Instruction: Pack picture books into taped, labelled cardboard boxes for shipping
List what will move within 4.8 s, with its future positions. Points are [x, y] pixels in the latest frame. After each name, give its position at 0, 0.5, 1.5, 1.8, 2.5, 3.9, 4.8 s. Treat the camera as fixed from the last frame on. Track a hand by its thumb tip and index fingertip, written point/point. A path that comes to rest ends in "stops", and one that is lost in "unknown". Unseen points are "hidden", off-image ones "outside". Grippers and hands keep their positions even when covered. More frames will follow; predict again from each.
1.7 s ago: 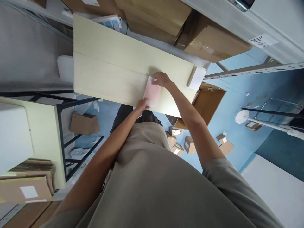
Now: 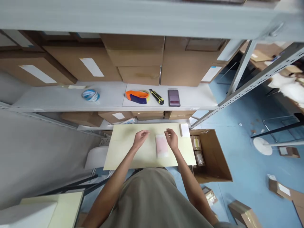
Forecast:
yellow and black utility knife: [157, 96] [153, 94] [173, 145] [171, 148] [157, 141] [158, 158] [162, 112]
left hand: [149, 133]/[150, 133] [134, 115]/[137, 114] [155, 151]/[156, 143] [158, 151]/[157, 142] [152, 151]/[154, 139] [153, 153]/[155, 140] [158, 129]/[158, 118]
right hand: [166, 132]/[165, 130] [152, 97]/[153, 94] [171, 149]/[173, 144] [169, 153]/[171, 148] [156, 143]/[157, 137] [158, 164]/[159, 155] [160, 119]/[163, 112]

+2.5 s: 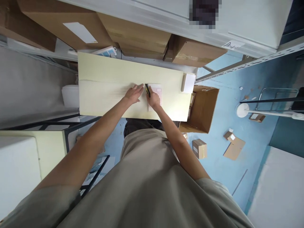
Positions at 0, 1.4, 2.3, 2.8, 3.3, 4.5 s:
pink picture book in translucent sleeve: [156, 94] [156, 94] [156, 94] [156, 94] [156, 96] [132, 90]
yellow and black utility knife: [148, 92] [147, 111] [169, 37] outside stops
left hand: [141, 102]/[145, 88] [143, 105]/[146, 89] [153, 74]/[157, 50] [143, 87]/[144, 77] [153, 109]/[154, 103] [121, 95]/[123, 93]
right hand: [147, 94]/[150, 86] [147, 117]/[149, 109] [162, 51]/[172, 33] outside [159, 97]/[159, 97] [139, 92]/[141, 89]

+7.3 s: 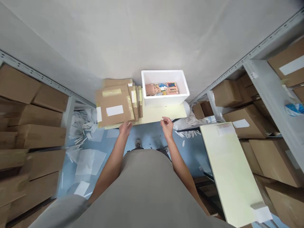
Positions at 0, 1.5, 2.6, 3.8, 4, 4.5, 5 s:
cardboard box with white labels: [114, 106] hidden [196, 123] [262, 172] [257, 170] [260, 172] [270, 186]
right hand: [162, 120]/[161, 119] [132, 117]/[135, 117] [233, 159]/[239, 154] [267, 191]/[263, 189] [271, 189]/[262, 185] [275, 200]/[259, 187] [290, 215]/[272, 200]

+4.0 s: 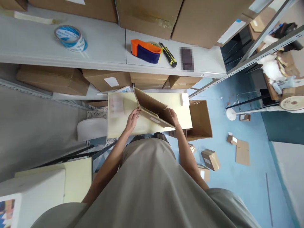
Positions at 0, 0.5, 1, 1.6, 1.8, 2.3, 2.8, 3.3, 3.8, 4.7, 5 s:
cardboard box with white labels: [154, 110] [155, 110] [164, 109] [164, 109] [165, 109] [166, 113] [163, 109] stops
orange and blue tape dispenser: [146, 51] [146, 51] [146, 51] [146, 51] [146, 51] [146, 51] [146, 51] [146, 51] [146, 51] [159, 100] [160, 108]
left hand: [137, 112]/[138, 108] [136, 99]/[142, 98] [152, 107]/[148, 101] [153, 109]/[145, 100] [156, 117]/[145, 96] [157, 113]/[156, 110] [153, 105]/[149, 102] [151, 105]/[147, 101] [149, 67]/[151, 58] [159, 111]/[158, 111] [151, 108]/[149, 105]
right hand: [167, 113]/[166, 110] [174, 115]/[167, 113] [183, 109]/[176, 107] [184, 108]/[180, 105] [181, 113]/[183, 102] [180, 110]/[179, 105] [180, 103]/[180, 104] [176, 104]/[176, 104] [157, 61]/[157, 48] [160, 105]/[159, 103] [161, 113]/[162, 111]

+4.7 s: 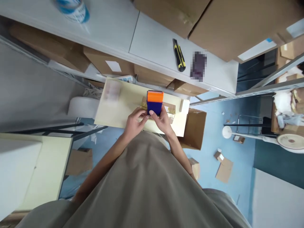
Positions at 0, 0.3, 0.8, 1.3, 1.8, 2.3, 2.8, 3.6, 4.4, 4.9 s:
cardboard box with white labels: [164, 110] [164, 110] [164, 110] [164, 110] [164, 110] [164, 110] [158, 112] [172, 117] [157, 115] [156, 115]
orange and blue tape dispenser: [154, 103] [154, 111] [148, 117] [148, 121] [160, 110] [159, 109] [163, 112] [184, 122] [175, 116] [190, 118]
left hand: [150, 116]/[149, 115] [141, 111]/[140, 106] [136, 107]/[134, 107] [135, 108]/[134, 112] [135, 103]/[134, 107] [140, 105]/[140, 108] [153, 122]/[151, 100] [172, 133]/[169, 112] [146, 122]/[148, 106] [146, 123]/[148, 106]
right hand: [151, 111]/[153, 107] [151, 119]/[154, 116] [144, 125]/[150, 120] [146, 122]/[154, 125] [155, 110]/[166, 115] [155, 110]/[166, 113] [159, 114]/[170, 116] [183, 124]/[190, 128] [173, 118]/[176, 120] [188, 120]/[193, 120]

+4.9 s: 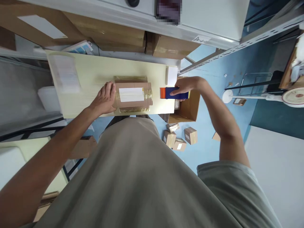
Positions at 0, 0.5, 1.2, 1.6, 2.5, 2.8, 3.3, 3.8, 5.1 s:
cardboard box with white labels: [133, 96] [133, 96] [123, 101] [123, 101] [130, 96] [129, 84] [126, 87] [123, 78] [119, 87]
orange and blue tape dispenser: [174, 93] [161, 96] outside outside outside stops
left hand: [120, 109]/[115, 85] [122, 110]/[117, 85] [74, 15]/outside [84, 69]/[90, 68] [111, 94]/[114, 93] [106, 98]/[106, 89] [105, 100]/[106, 96] unknown
right hand: [169, 97]/[178, 95] [161, 98]/[164, 99] outside outside unknown

